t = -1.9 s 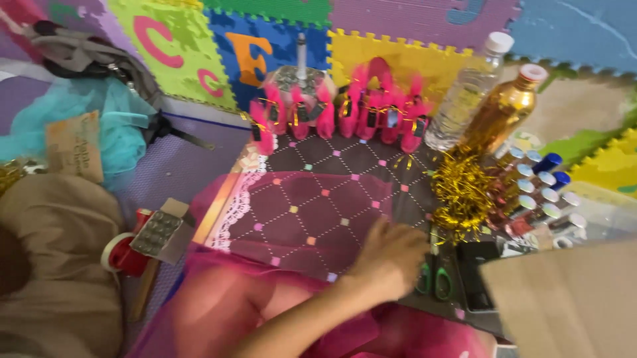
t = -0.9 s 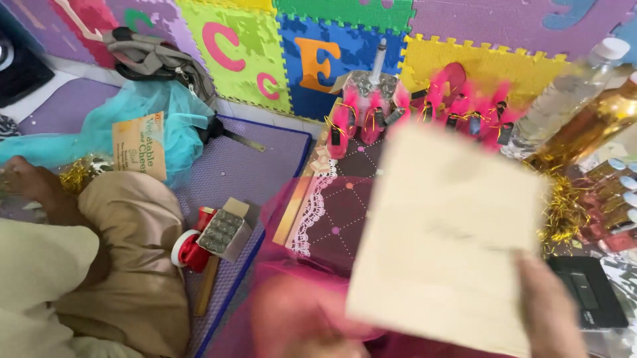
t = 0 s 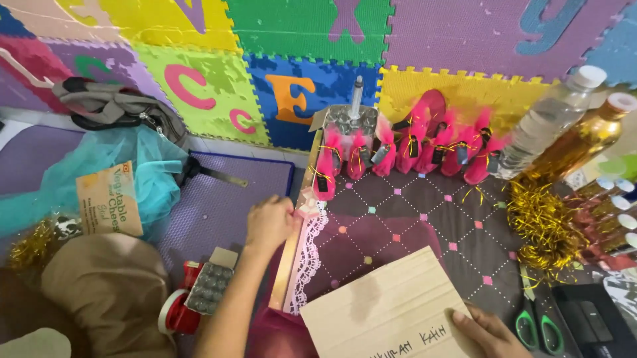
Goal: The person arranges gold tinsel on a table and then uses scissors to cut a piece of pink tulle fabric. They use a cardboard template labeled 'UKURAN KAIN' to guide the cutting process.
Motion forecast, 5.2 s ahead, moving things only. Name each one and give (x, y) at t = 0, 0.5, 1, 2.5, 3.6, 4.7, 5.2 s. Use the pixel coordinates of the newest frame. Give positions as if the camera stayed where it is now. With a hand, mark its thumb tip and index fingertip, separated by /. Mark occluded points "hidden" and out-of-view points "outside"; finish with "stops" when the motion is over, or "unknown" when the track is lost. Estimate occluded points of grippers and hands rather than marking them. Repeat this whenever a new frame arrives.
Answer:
cardboard template labeled UKURAN KAIN: (396, 328) (415, 326) (399, 311) (444, 292) stops
pink tulle fabric: (318, 278) (343, 261) outside outside outside outside outside
small bottle wrapped in pink tulle: (324, 176) (324, 176) (324, 176) (324, 176) (324, 176) (442, 182) (461, 173)
left hand: (289, 215)/(290, 213) (325, 230)/(325, 224) (400, 331)/(393, 286) (452, 302)/(433, 260) (330, 231)/(326, 217) (443, 203)/(434, 182) (463, 193)/(449, 178)
right hand: (460, 319)/(443, 314) (487, 345)/(484, 331) (490, 308)/(488, 317) (531, 240)/(525, 229) (466, 288)/(472, 257) (461, 289)/(471, 259) (460, 289)/(470, 261)

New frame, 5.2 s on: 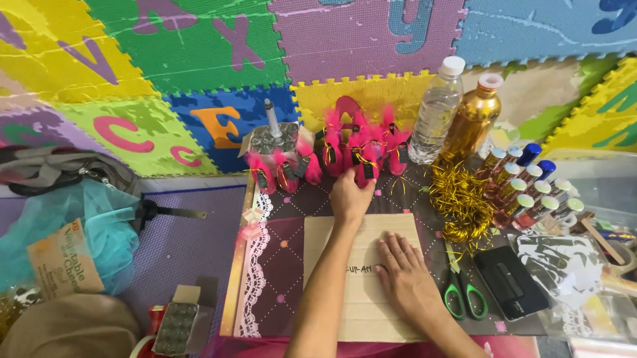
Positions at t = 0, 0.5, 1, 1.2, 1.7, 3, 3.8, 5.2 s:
cardboard template labeled UKURAN KAIN: (366, 274) (366, 274) (366, 274) (366, 274) (366, 274) (366, 274) (361, 264) (369, 260)
pink tulle fabric: (368, 348) (368, 348) (322, 354) (323, 353) (320, 351) (318, 345) (344, 345) (359, 345)
left hand: (372, 181)/(359, 171) (357, 192)/(345, 175) (251, 236)/(250, 225) (248, 220)/(253, 215) (218, 206)/(221, 206) (296, 247)/(294, 224) (350, 268)/(346, 236) (358, 270)/(353, 239)
right hand: (378, 267)/(383, 240) (378, 266)/(382, 237) (380, 269)/(383, 239) (380, 268)/(383, 238) (380, 267)/(383, 238) (378, 265)/(380, 236) (381, 255)/(384, 230) (432, 220)/(418, 187)

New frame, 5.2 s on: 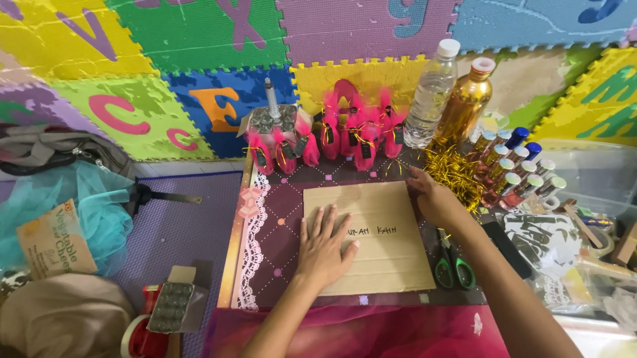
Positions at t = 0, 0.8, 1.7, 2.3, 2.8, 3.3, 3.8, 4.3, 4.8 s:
pink tulle fabric: (353, 318) (359, 323) (360, 335) (361, 332) (361, 331) (369, 335) stops
green-handled scissors: (449, 259) (449, 259) (449, 259) (449, 259) (449, 259) (449, 259) (449, 257) (503, 340) (497, 327)
right hand: (425, 199)/(412, 169) (443, 245)/(436, 238) (466, 322)/(460, 348) (474, 321)/(465, 330) (472, 325)/(466, 336) (472, 324)/(474, 321) (456, 282)/(474, 285) outside (509, 353)/(496, 339)

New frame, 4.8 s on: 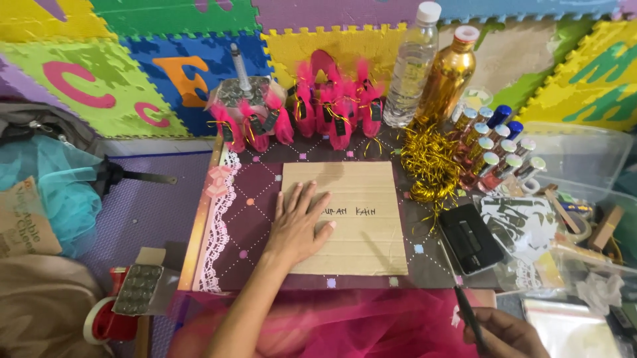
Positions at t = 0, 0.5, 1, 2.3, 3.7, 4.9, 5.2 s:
green-handled scissors: (466, 306) (465, 293) (474, 284) (449, 321) outside outside (397, 356)
left hand: (330, 225)/(326, 192) (332, 225)/(328, 194) (336, 229)/(324, 189) (336, 250)/(329, 188) (341, 252)/(330, 189) stops
right hand: (476, 331)/(465, 318) (473, 329)/(461, 318) (465, 314)/(459, 301) (428, 325)/(440, 307) outside unknown

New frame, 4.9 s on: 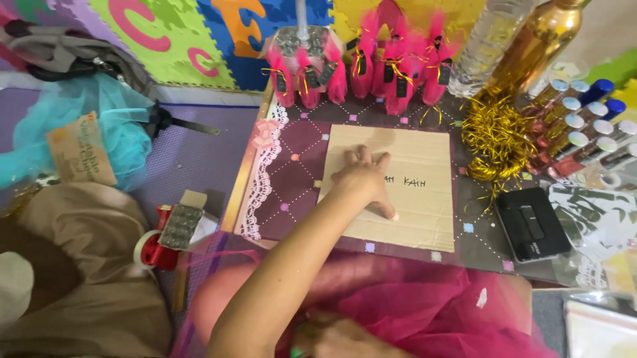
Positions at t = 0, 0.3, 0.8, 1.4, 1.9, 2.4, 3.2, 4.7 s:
green-handled scissors: (411, 331) (435, 326) (385, 344) (351, 341) (353, 342) (397, 335) (524, 302) (466, 297)
left hand: (388, 217)/(383, 153) (390, 219)/(386, 154) (391, 217)/(388, 152) (391, 217)/(386, 154) (391, 222)/(387, 155) (391, 222)/(388, 157) (393, 228)/(388, 153) (407, 242)/(406, 172)

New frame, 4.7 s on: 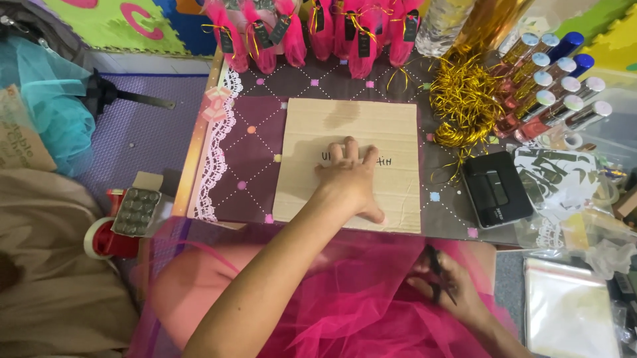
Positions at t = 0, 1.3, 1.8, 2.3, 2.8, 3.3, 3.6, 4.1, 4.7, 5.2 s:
green-handled scissors: (434, 271) (357, 337) (377, 331) (395, 324) (413, 318) (473, 274) (458, 263) (473, 267) (458, 267) (463, 265)
right hand: (419, 286)/(421, 268) (371, 342)/(353, 344) unknown

